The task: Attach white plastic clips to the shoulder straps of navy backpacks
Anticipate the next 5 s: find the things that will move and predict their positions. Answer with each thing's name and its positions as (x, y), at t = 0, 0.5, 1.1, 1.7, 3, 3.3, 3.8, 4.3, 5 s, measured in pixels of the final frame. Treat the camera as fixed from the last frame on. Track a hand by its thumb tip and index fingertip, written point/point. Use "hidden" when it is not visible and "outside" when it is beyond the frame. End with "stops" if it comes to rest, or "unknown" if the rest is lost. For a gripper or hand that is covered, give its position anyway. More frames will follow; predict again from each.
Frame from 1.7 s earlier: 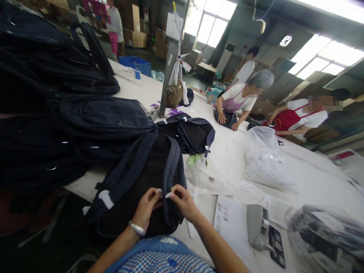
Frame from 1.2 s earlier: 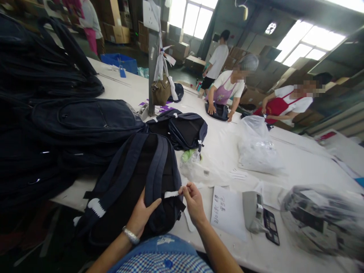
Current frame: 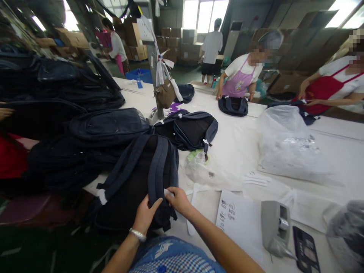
navy backpack with black back panel: (139, 182) (141, 181) (130, 187) (126, 186) (134, 189) (134, 188) (135, 190) (135, 191) (133, 188)
white plastic strap clip: (169, 194) (175, 199) (174, 191) (167, 191) (162, 205) (161, 210) (150, 214) (149, 220) (145, 217)
left hand: (162, 198)/(159, 192) (167, 197)/(164, 194) (150, 206)/(151, 202) (150, 205)/(153, 198) (157, 208)/(155, 198) (156, 207)/(144, 192) (152, 213)/(150, 208) (152, 213)/(149, 211) (146, 219)/(148, 214)
right hand: (166, 194)/(163, 196) (169, 194)/(166, 199) (172, 185)/(169, 184) (173, 186)/(177, 188) (162, 207)/(160, 213) (157, 214)/(157, 215) (160, 214)/(158, 208) (162, 217)/(157, 216) (153, 213)/(152, 215)

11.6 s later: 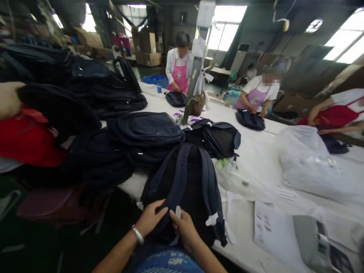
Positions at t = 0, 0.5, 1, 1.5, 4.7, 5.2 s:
navy backpack with black back panel: (187, 193) (177, 189) (178, 192) (178, 191) (207, 202) (213, 203)
white plastic strap clip: (178, 215) (178, 218) (173, 215) (172, 212) (203, 223) (222, 224)
left hand: (168, 206)/(169, 199) (159, 197)/(164, 193) (163, 199)/(166, 196) (163, 201)/(171, 193) (193, 212)/(187, 208) unknown
right hand: (172, 210)/(172, 216) (175, 211)/(177, 218) (170, 208)/(170, 212) (170, 207)/(170, 213) (191, 222)/(194, 224) unknown

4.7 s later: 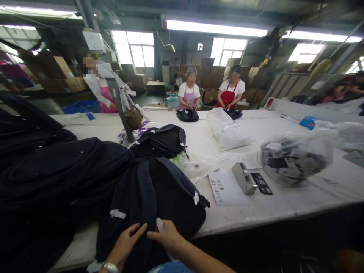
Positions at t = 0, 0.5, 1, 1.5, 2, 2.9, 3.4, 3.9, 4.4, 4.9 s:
navy backpack with black back panel: (159, 205) (162, 202) (165, 199) (168, 195) (169, 178) (160, 210) (158, 210) (158, 212) (164, 207) (163, 207)
white plastic strap clip: (160, 227) (171, 216) (182, 203) (215, 213) (194, 185) (170, 209) (169, 212) (161, 213) (153, 228) (148, 236)

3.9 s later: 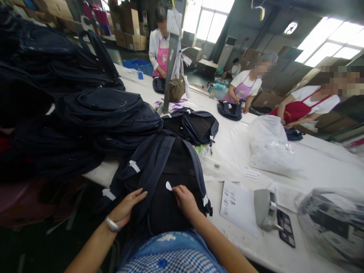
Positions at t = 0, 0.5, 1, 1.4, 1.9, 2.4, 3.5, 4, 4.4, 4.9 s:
white plastic strap clip: (170, 187) (161, 197) (154, 200) (151, 202) (151, 202) (151, 200) (149, 196) (151, 197) (150, 198) (146, 197)
left hand: (148, 192)/(151, 189) (154, 194)/(156, 188) (154, 195)/(145, 184) (153, 196)/(144, 185) (154, 197)/(151, 193) (154, 196)/(151, 193) (149, 195)/(151, 192) (150, 201)/(152, 195) (148, 196)/(149, 191) (148, 195)/(147, 189)
right hand: (175, 193)/(171, 191) (156, 196)/(153, 198) (155, 204)/(152, 203) (152, 202)/(150, 205) (151, 204)/(151, 203) (155, 202)/(159, 196) (153, 196)/(152, 196) (154, 195)/(154, 197) (154, 196)/(154, 191) (152, 197)/(148, 196)

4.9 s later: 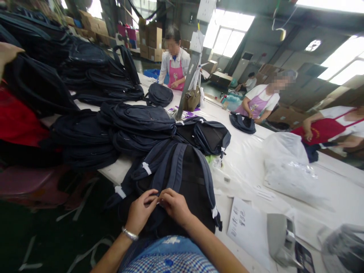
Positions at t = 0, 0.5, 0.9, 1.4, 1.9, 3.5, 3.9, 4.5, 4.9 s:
navy backpack with black back panel: (183, 191) (183, 191) (182, 191) (180, 190) (175, 190) (184, 173) (167, 190) stops
white plastic strap clip: (214, 212) (214, 212) (214, 212) (214, 212) hidden hidden (206, 218) (205, 220) (203, 222)
white plastic strap clip: (158, 200) (158, 200) (156, 198) (161, 202) (162, 203) hidden (150, 191) stops
left hand: (158, 198)/(157, 192) (155, 194)/(150, 191) (155, 194)/(153, 192) (163, 200)/(162, 196) (163, 205)/(161, 197) unknown
right hand: (162, 201)/(158, 200) (166, 202)/(159, 206) (164, 201)/(157, 200) (164, 208)/(164, 205) (207, 209)/(208, 200) (208, 199)/(207, 198) (203, 213)/(204, 215) (202, 227)/(203, 224) (201, 227)/(201, 228)

